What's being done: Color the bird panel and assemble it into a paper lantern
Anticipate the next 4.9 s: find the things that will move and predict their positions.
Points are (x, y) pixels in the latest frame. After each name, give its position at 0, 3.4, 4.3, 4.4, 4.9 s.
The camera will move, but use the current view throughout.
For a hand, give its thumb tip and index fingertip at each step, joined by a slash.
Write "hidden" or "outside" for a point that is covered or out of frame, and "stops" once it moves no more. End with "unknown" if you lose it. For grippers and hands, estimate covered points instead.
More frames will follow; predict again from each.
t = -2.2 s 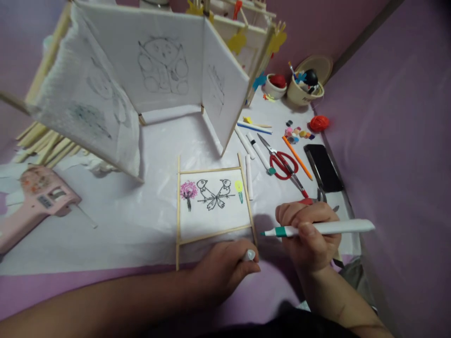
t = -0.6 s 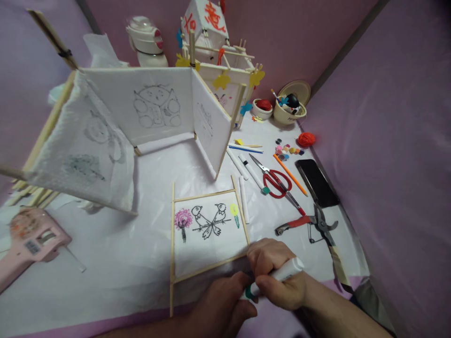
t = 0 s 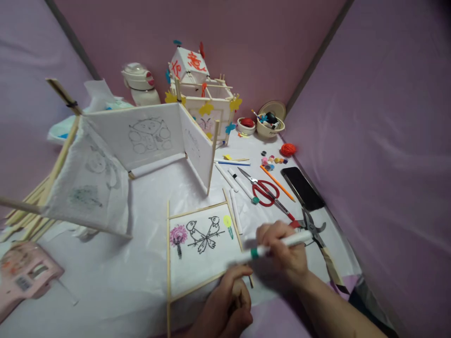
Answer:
white marker with green band: (276, 246) (237, 233) stops
white marker with black band: (241, 186) (241, 186) (270, 319) (268, 324) (269, 295)
white cap of the green marker: (244, 256) (236, 204) stops
white cap of the black marker: (231, 172) (231, 172) (254, 314) (251, 325) (242, 312)
left hand: (252, 313)/(254, 277) outside/(267, 330) outside/(254, 297) outside/(260, 323) (259, 328)/(254, 320)

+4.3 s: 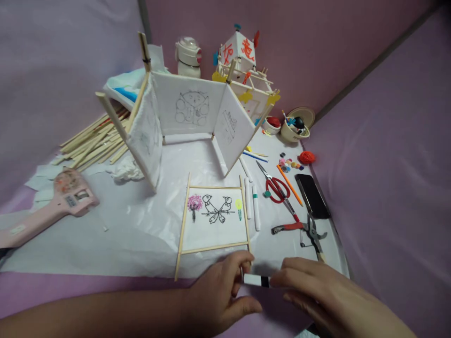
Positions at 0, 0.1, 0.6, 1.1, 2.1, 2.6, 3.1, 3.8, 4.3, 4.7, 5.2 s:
white marker with green band: (256, 208) (256, 208) (256, 208) (256, 208) (256, 208) (256, 208) (256, 208) (274, 236) (281, 285) (276, 261) (317, 216)
white marker with black band: (271, 283) (266, 288) (273, 266) (308, 222) (287, 254) (275, 265) (278, 167) (255, 171) stops
white cap of the green marker: (254, 189) (254, 189) (254, 189) (254, 189) (254, 189) (254, 189) (254, 189) (260, 223) (243, 285) (246, 278) (256, 310)
white cap of the black marker: (252, 280) (249, 287) (242, 276) (253, 315) (243, 271) (242, 277) (252, 226) (260, 183) stops
left hand: (259, 301)/(253, 269) (260, 301)/(254, 290) (258, 288)/(249, 287) outside/(246, 326) (252, 272)/(246, 276) (250, 278)/(244, 285) (256, 294)/(259, 273) (251, 285)/(253, 255) (254, 294)/(249, 295) (256, 291)/(253, 291) (259, 328)/(242, 327)
right hand: (282, 300)/(271, 300) (282, 305)/(268, 300) (265, 264)/(261, 274) (314, 213)/(303, 224) (287, 242)/(278, 254) (263, 264)/(258, 267) (273, 161)/(277, 170) (277, 246)/(280, 250) (263, 299)/(263, 291) (260, 264)/(260, 274) (317, 213)/(308, 226)

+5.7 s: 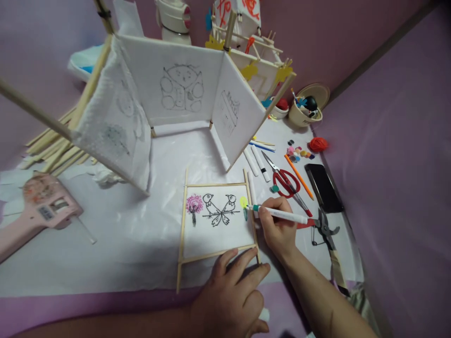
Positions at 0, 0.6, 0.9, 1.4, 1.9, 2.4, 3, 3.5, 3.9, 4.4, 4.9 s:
left hand: (273, 334)/(255, 301) (274, 330)/(253, 299) (272, 331)/(255, 299) (273, 331)/(255, 299) (273, 329)/(255, 299) (272, 330)/(254, 299) (273, 331)/(254, 300) (273, 329)/(251, 300) (271, 323)/(250, 300) stops

